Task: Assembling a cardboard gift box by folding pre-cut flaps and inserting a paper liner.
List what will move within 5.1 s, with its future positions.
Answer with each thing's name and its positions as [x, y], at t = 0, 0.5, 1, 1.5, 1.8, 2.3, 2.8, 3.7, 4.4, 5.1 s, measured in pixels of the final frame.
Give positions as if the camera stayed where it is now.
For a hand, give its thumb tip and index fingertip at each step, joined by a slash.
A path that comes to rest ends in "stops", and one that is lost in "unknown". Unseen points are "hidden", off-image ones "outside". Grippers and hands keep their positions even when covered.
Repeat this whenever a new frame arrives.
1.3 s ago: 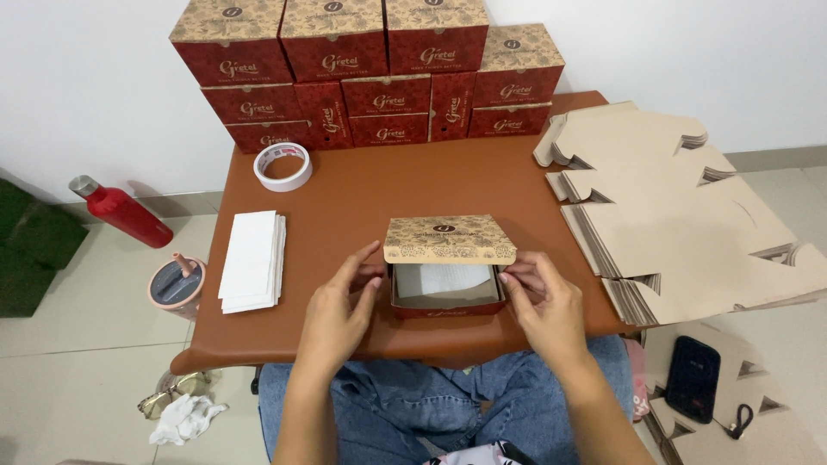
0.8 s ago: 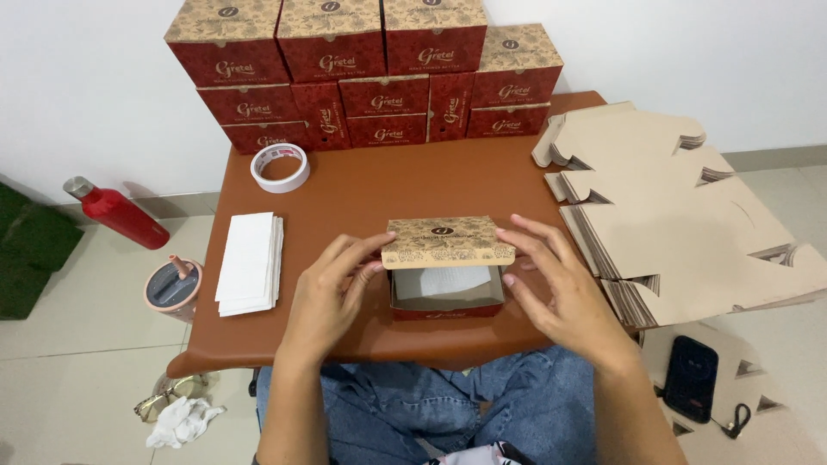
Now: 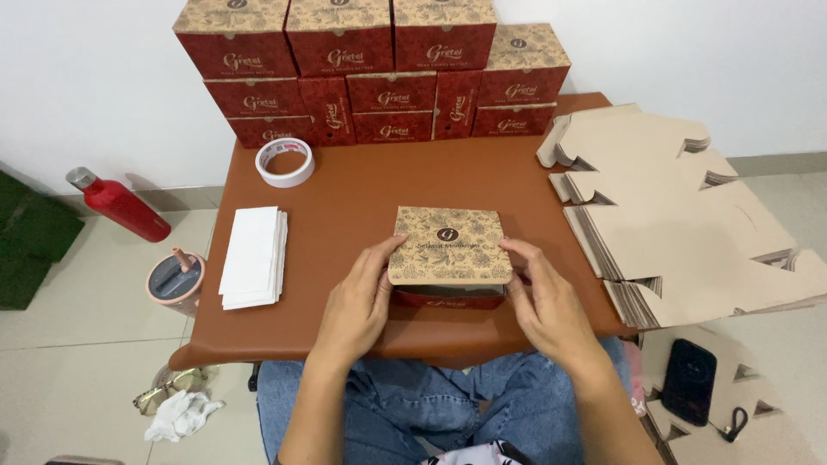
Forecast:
red gift box with tan patterned lid: [448, 257] [446, 255] [447, 254] [448, 251] [447, 245] [439, 221] [436, 222] [448, 262] stops
left hand: [387, 271]/[405, 236] [383, 273]/[407, 241] [384, 269]/[409, 239] [392, 280]/[396, 220] [379, 276]/[394, 216] [453, 309]/[353, 225] [433, 288]/[372, 182] [436, 323]/[360, 261] [406, 292]/[411, 259] [402, 302]/[408, 268]
right hand: [512, 282]/[502, 245] [519, 273]/[503, 237] [521, 276]/[493, 244] [531, 259]/[494, 226] [515, 238]/[493, 231] [485, 250]/[481, 236] [483, 246]/[483, 250] [479, 315]/[473, 288] [494, 313]/[479, 288] [492, 320]/[481, 289]

